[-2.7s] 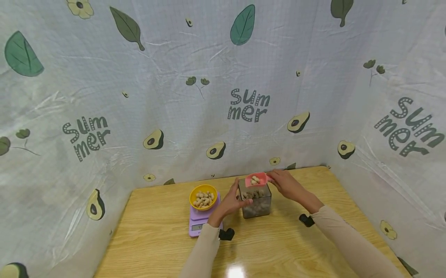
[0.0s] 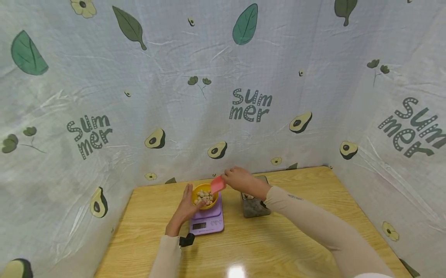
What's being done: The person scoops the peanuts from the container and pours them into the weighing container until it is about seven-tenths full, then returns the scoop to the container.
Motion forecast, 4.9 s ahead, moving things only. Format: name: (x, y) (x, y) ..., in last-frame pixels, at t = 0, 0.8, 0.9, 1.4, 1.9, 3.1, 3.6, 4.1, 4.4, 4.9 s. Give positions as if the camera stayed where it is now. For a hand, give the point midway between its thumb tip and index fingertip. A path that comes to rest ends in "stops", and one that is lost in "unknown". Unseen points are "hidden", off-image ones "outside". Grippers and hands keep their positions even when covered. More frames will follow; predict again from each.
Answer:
pink plastic scoop: (219, 184) (235, 179) (238, 178) (254, 176) (260, 183) (255, 189) (255, 189) (253, 190) (251, 189) (250, 184)
left hand: (195, 192) (198, 182) (201, 180) (222, 177) (241, 184) (244, 186) stops
right hand: (223, 179) (241, 178) (245, 177) (261, 176) (266, 181) (256, 185) (256, 184) (254, 188) (253, 187) (253, 183)

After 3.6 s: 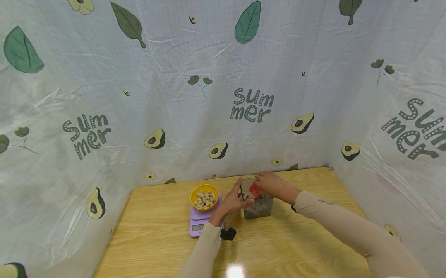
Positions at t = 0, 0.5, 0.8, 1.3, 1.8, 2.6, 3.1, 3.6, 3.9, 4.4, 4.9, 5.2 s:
pink plastic scoop: (256, 190) (254, 191) (252, 190) (251, 185) (255, 183) (261, 178) (253, 173) (238, 176) (229, 179) (219, 184) (214, 188) (213, 185)
left hand: (245, 188) (244, 188) (244, 188) (245, 188) (245, 188) (242, 186) (228, 179) (210, 179) (202, 185) (197, 196) stops
right hand: (257, 186) (255, 189) (254, 188) (254, 184) (261, 182) (267, 177) (258, 174) (244, 175) (234, 177) (221, 182) (216, 183) (214, 180)

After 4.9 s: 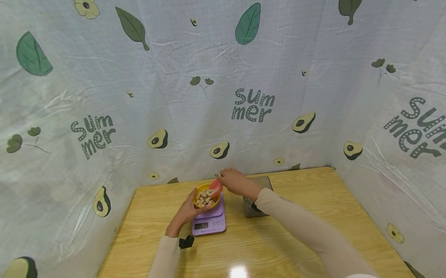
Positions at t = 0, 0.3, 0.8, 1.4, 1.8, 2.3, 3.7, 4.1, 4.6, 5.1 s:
pink plastic scoop: (216, 187) (215, 184) (215, 183) (233, 177) (251, 178) (260, 180) (261, 194) (260, 196) (256, 192) (254, 193)
left hand: (200, 197) (199, 196) (198, 194) (200, 187) (213, 183) (237, 185) (246, 188) stops
right hand: (218, 182) (216, 179) (219, 180) (240, 176) (257, 178) (267, 180) (261, 190) (261, 194) (260, 189) (257, 189)

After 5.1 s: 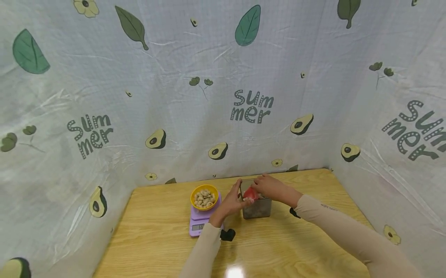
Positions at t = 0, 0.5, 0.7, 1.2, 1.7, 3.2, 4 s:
pink plastic scoop: (252, 194) (253, 190) (251, 190) (254, 185) (257, 185) (228, 179) (219, 185)
left hand: (244, 189) (244, 189) (244, 189) (244, 190) (244, 190) (198, 191) (197, 200)
right hand: (255, 190) (257, 188) (255, 188) (259, 185) (263, 184) (234, 178) (223, 182)

